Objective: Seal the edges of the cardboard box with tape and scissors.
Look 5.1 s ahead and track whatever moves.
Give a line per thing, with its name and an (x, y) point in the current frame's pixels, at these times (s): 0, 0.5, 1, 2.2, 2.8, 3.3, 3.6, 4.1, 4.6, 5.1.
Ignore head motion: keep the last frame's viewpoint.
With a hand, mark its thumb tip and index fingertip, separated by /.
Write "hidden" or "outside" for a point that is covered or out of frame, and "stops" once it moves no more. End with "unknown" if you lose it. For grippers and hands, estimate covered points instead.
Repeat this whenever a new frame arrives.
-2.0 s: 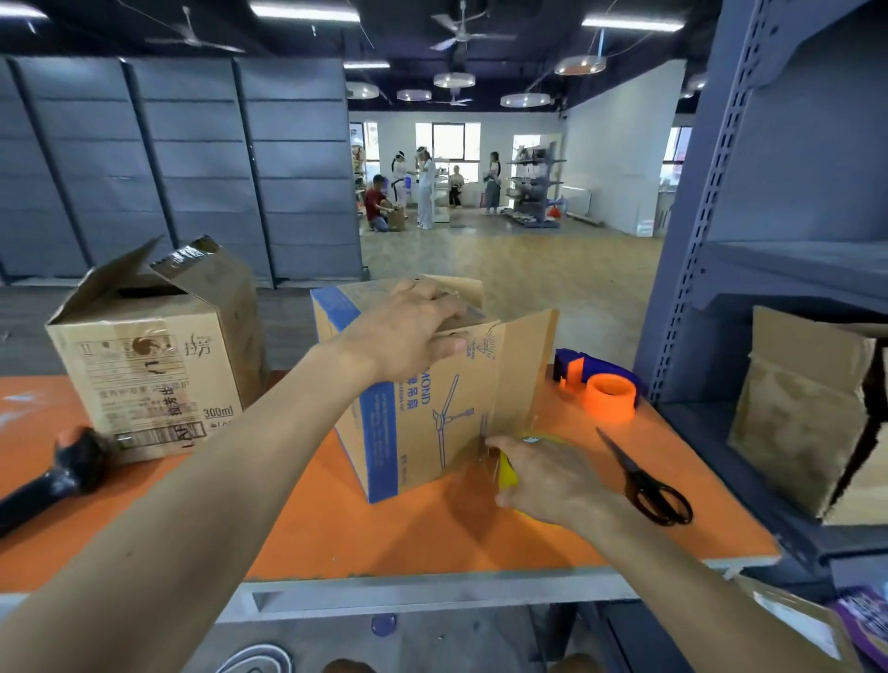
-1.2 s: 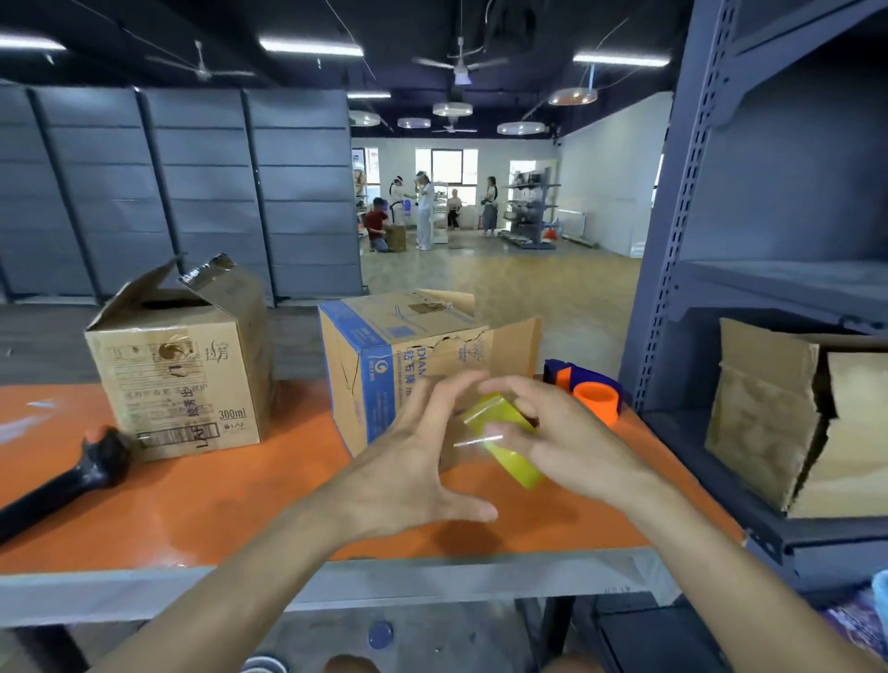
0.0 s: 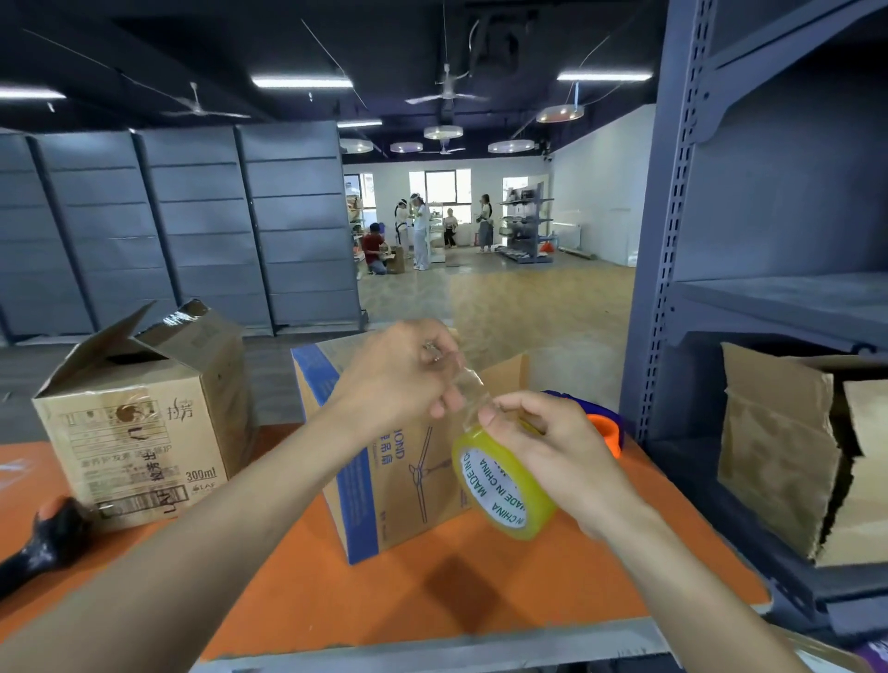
yellow tape roll: (505, 482) (506, 460) (502, 446) (486, 445) (496, 435) (495, 439) (493, 439) (493, 443) (492, 449) (496, 466)
left hand: (453, 357)/(459, 367) (461, 346)/(454, 356) (456, 332)/(456, 342) (449, 334)/(432, 341) (446, 332)/(429, 341) (443, 335)/(426, 344) (447, 339)/(429, 346) (453, 328)/(445, 328) (485, 348)/(465, 380) (498, 378)/(465, 388)
right hand: (479, 406)/(476, 411) (482, 400)/(477, 394) (497, 379)/(488, 379) (463, 402)/(474, 380) (476, 390)/(482, 371) (474, 395)/(480, 375) (474, 397)/(480, 378) (472, 399)/(477, 379) (471, 407)/(477, 380) (474, 407)/(475, 382)

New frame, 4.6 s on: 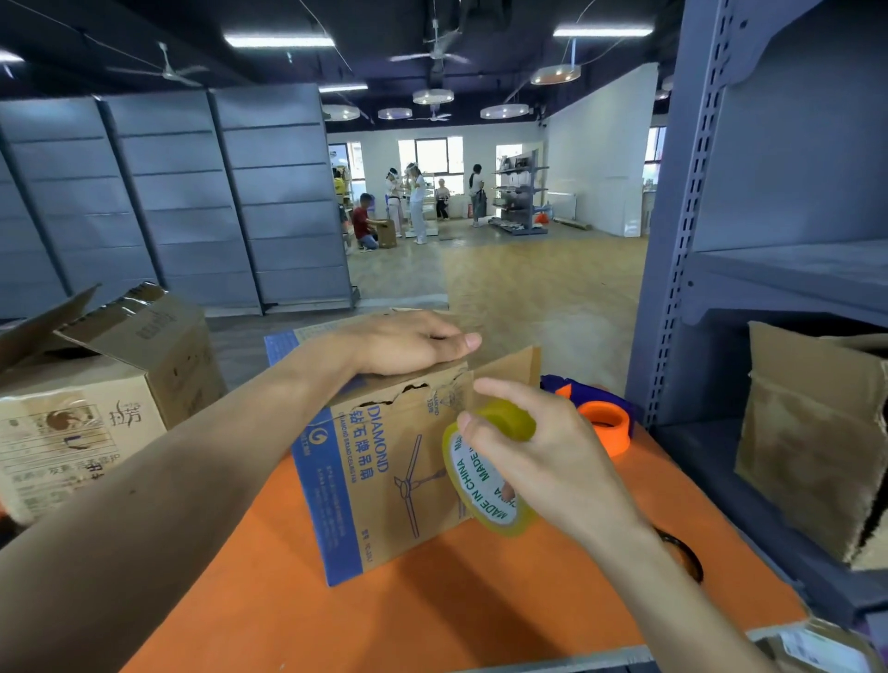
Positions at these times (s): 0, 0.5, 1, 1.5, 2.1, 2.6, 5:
yellow tape roll: (491, 466) (496, 484) (486, 482) (479, 482) (474, 478) (469, 475) (490, 517)
black-handled scissors: (670, 548) (670, 548) (670, 548) (670, 548) (670, 548) (670, 548) (641, 540)
left hand: (481, 336)/(458, 374) (497, 371)/(458, 384) (489, 371)/(474, 372) (454, 383)/(485, 375) (456, 391)/(482, 386) (464, 399)/(480, 388) (504, 496)/(482, 464)
right hand: (465, 414)/(472, 376) (469, 410)/(470, 377) (462, 422)/(467, 381) (455, 422)/(459, 375) (453, 421)/(462, 382) (455, 427)/(466, 388) (630, 522)/(642, 538)

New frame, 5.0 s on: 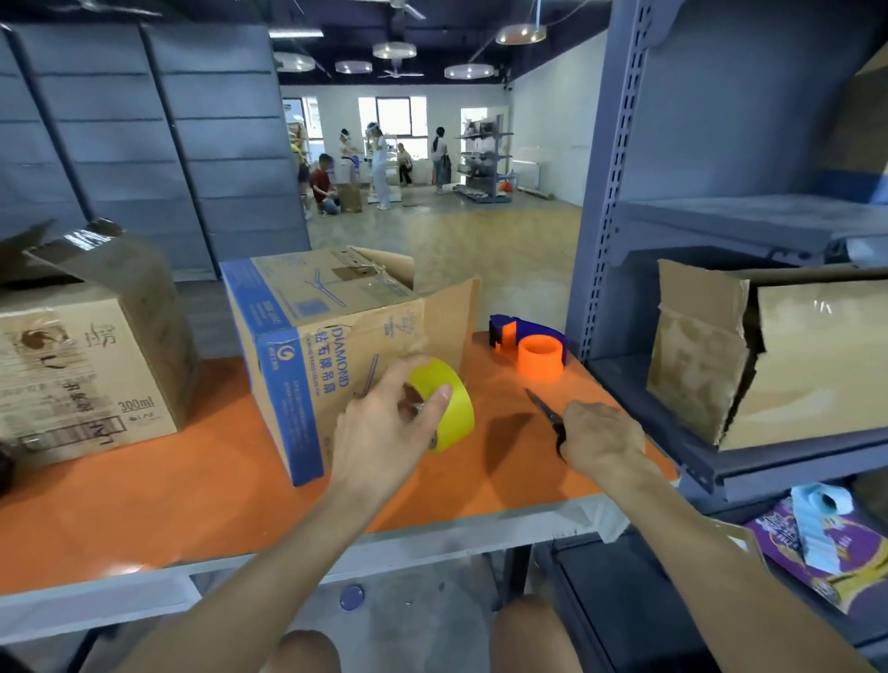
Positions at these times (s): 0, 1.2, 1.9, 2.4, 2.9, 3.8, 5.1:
yellow tape roll: (436, 404) (432, 403) (427, 404) (429, 428) (445, 424) (439, 442) (442, 430)
black-handled scissors: (556, 422) (492, 333) (478, 324) (516, 405) stops
left hand: (446, 386)/(430, 364) (436, 378)/(410, 353) (425, 374)/(407, 356) (428, 395)/(405, 370) (445, 418)/(431, 375) (441, 424)/(435, 393) (445, 417)/(446, 389)
right hand: (553, 418)/(562, 429) (515, 354)/(486, 338) (510, 339)/(481, 330) (543, 410)/(523, 412) (497, 368)/(473, 371) (434, 389)/(430, 393) (464, 396)/(441, 377)

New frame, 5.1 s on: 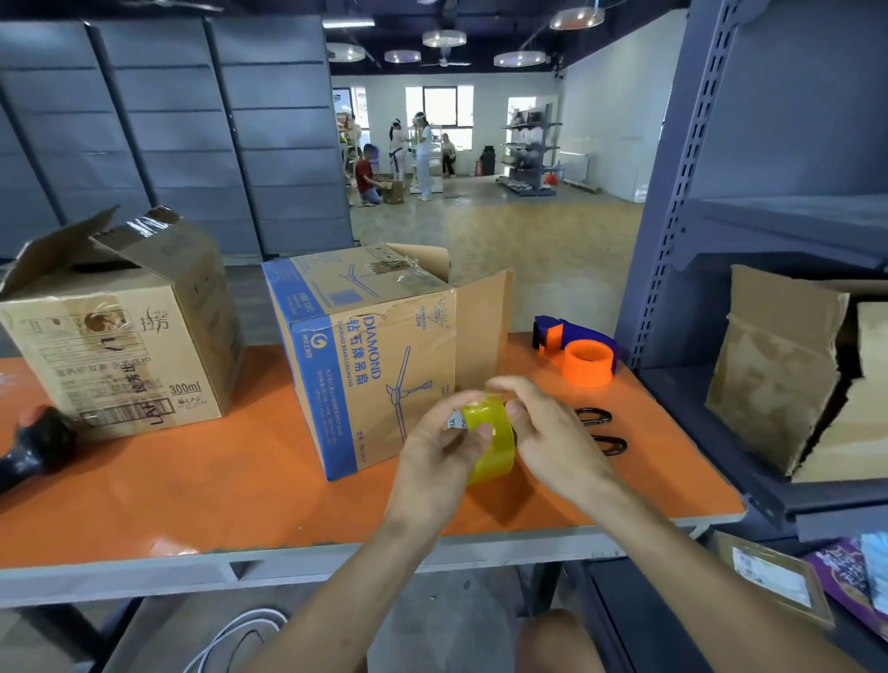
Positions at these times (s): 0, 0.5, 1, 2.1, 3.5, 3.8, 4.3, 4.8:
yellow tape roll: (483, 438) (476, 451) (467, 446) (449, 454) (484, 446) (493, 445) (484, 437) (484, 437)
black-handled scissors: (586, 432) (552, 413) (524, 398) (500, 407) hidden hidden (531, 404) (531, 404)
left hand: (487, 426)/(490, 396) (475, 413)/(487, 396) (464, 401)/(473, 391) (459, 387)/(462, 400) (498, 431)/(460, 393) (520, 453)/(483, 398) (438, 364)/(449, 343) (443, 302)/(408, 290)

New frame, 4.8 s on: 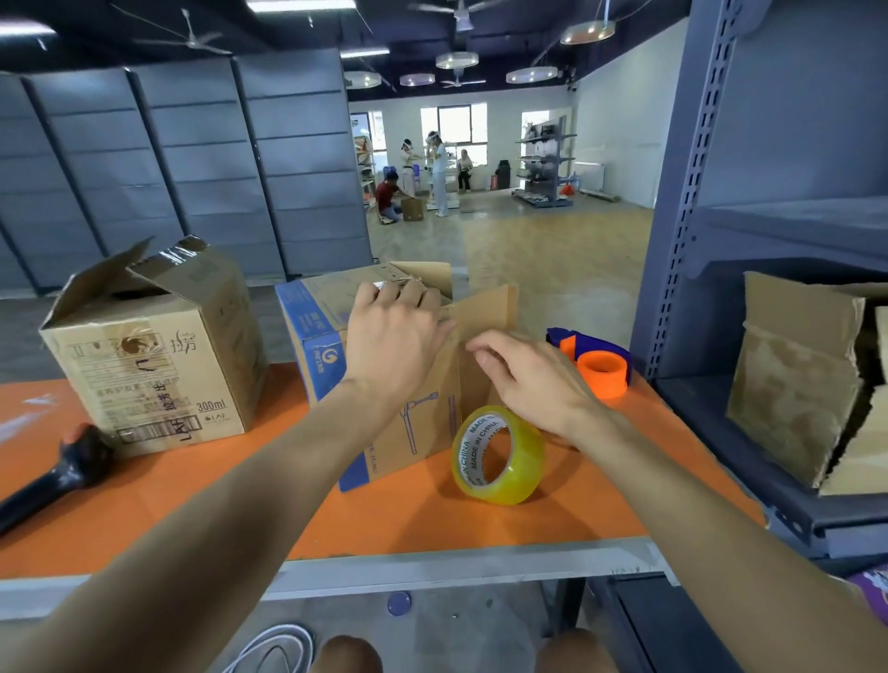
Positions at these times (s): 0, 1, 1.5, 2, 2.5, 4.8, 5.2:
yellow tape roll: (498, 455) (498, 455) (498, 455) (498, 455) (498, 455) (522, 438) (521, 445)
black-handled scissors: (536, 415) (536, 415) (536, 415) hidden hidden hidden (570, 409)
left hand: (451, 317)/(417, 307) (394, 363)/(377, 297) (360, 332)/(371, 296) (357, 331)/(369, 302) (348, 341)/(357, 303) (561, 471)/(535, 438) (535, 488)/(533, 465)
right hand: (483, 352)/(469, 347) (432, 367)/(438, 296) (434, 307)/(420, 300) (378, 331)/(380, 307) (386, 321)/(381, 302) unknown

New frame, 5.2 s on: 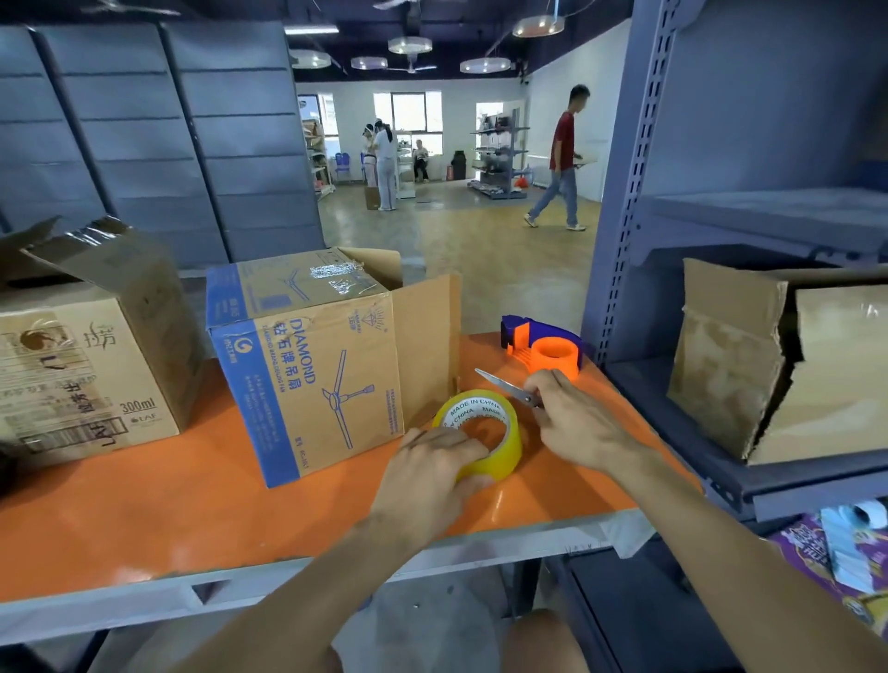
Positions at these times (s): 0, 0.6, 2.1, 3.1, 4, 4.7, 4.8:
yellow tape roll: (477, 433) (464, 414) (373, 413) (349, 365) (340, 357) (332, 361) (334, 363)
black-handled scissors: (524, 395) (517, 414) (540, 433) stops
left hand: (491, 475)/(489, 453) (461, 466)/(453, 458) (344, 354)/(345, 358) (337, 265)/(333, 275) (336, 258)/(328, 264) (336, 283)/(312, 232) (324, 277)/(324, 245)
right hand: (537, 411)/(525, 396) (526, 416)/(503, 417) (373, 418)/(364, 396) (338, 309)/(348, 302) (330, 313)/(347, 285) (334, 322)/(346, 294) (336, 326)/(348, 295)

